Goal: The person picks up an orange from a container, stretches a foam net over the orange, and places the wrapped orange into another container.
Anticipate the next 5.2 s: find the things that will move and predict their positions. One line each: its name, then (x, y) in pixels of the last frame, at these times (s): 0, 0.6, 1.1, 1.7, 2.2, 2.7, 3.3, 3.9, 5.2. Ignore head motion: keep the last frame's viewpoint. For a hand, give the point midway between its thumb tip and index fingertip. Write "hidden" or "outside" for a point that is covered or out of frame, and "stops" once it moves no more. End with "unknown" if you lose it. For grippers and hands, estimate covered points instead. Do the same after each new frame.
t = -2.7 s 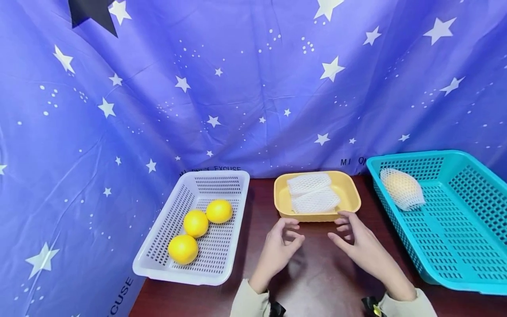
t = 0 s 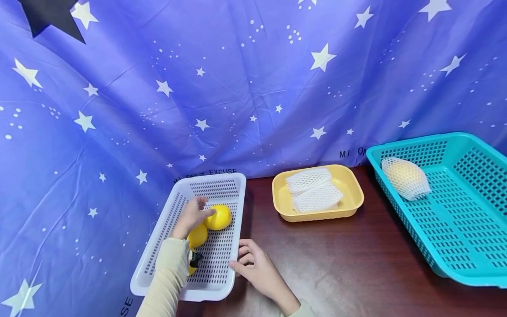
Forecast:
orange: (219, 217) (222, 216) (224, 216) (224, 215) (219, 209) (217, 207) (223, 210) (236, 220) (271, 234)
left hand: (217, 207) (224, 214) (231, 212) (229, 209) (225, 202) (225, 201) (231, 204) (244, 213) (276, 230)
right hand: (237, 254) (237, 255) (237, 254) (237, 255) (237, 256) (237, 256) (242, 251) (255, 235) (281, 236)

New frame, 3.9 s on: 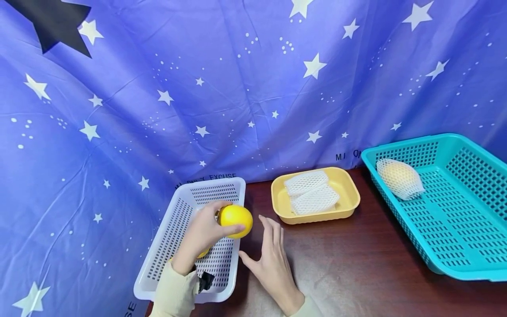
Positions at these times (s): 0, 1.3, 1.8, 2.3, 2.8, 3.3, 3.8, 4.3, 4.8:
orange: (235, 221) (270, 233) (284, 242) (293, 246) (297, 251) (304, 251) (310, 249) stops
left hand: (244, 215) (275, 230) (292, 238) (301, 242) (306, 246) (314, 249) (319, 248) stops
right hand: (254, 237) (280, 237) (294, 246) (302, 248) (307, 255) (315, 256) (320, 252) (326, 243) (326, 210)

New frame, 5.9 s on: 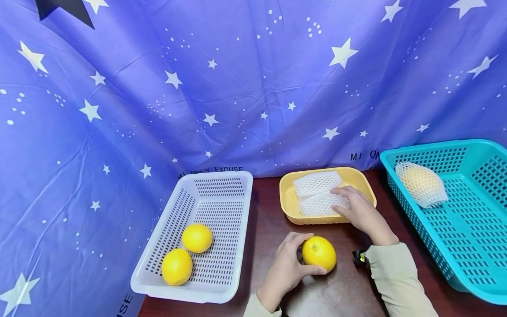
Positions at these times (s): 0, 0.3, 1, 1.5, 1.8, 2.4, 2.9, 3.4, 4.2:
orange: (318, 254) (319, 255) (319, 255) (325, 259) (329, 260) (328, 261) (329, 262) (327, 262) (322, 261)
white foam net: (322, 203) (322, 203) (321, 202) (324, 212) (325, 217) (322, 226) (322, 236) stops
left hand: (328, 253) (327, 253) (329, 254) (335, 257) (338, 257) (337, 250) (336, 250) (336, 254) (334, 255)
right hand: (339, 200) (340, 201) (342, 199) (351, 210) (354, 217) (353, 220) (350, 224) stops

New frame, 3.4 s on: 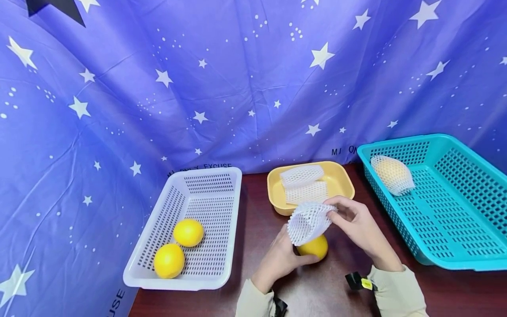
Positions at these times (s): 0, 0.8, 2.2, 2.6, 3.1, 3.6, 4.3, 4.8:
orange: (312, 246) (308, 246) (320, 250) stops
white foam net: (308, 223) (308, 224) hidden (309, 225) (308, 234) (318, 249) (323, 240) (306, 238)
left hand: (320, 238) (319, 240) (330, 242) unknown

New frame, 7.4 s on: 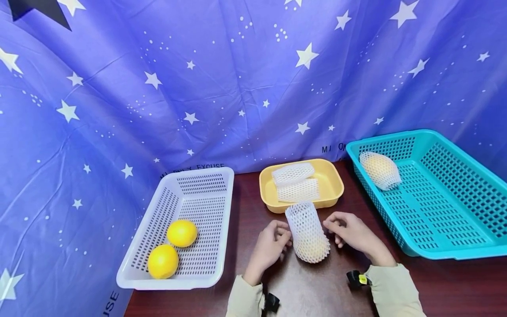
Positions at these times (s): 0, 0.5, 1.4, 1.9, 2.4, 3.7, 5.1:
orange: (312, 247) (312, 247) (312, 248) (312, 247) (312, 246) (311, 229) (321, 220)
white foam net: (307, 233) (307, 232) (310, 237) (311, 240) (311, 242) (310, 227) (321, 219)
left hand: (297, 231) (298, 220) (312, 241) (313, 245) (314, 249) (311, 233) (319, 223)
right hand: (331, 226) (328, 226) (325, 238) (327, 242) (328, 248) (319, 226) (326, 216)

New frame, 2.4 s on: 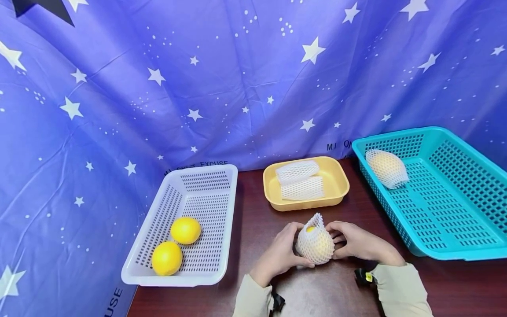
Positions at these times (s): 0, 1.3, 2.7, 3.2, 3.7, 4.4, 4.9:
orange: (316, 245) (315, 228) (326, 219) (348, 214) (370, 211) (403, 209) (431, 206)
white foam net: (315, 241) (314, 226) (325, 218) (348, 213) (370, 210) (403, 208) (431, 206)
left hand: (318, 248) (316, 232) (323, 222) (345, 217) (365, 214) (395, 213) (406, 214)
right hand: (333, 248) (324, 225) (331, 215) (353, 210) (377, 205) (412, 201) (440, 201)

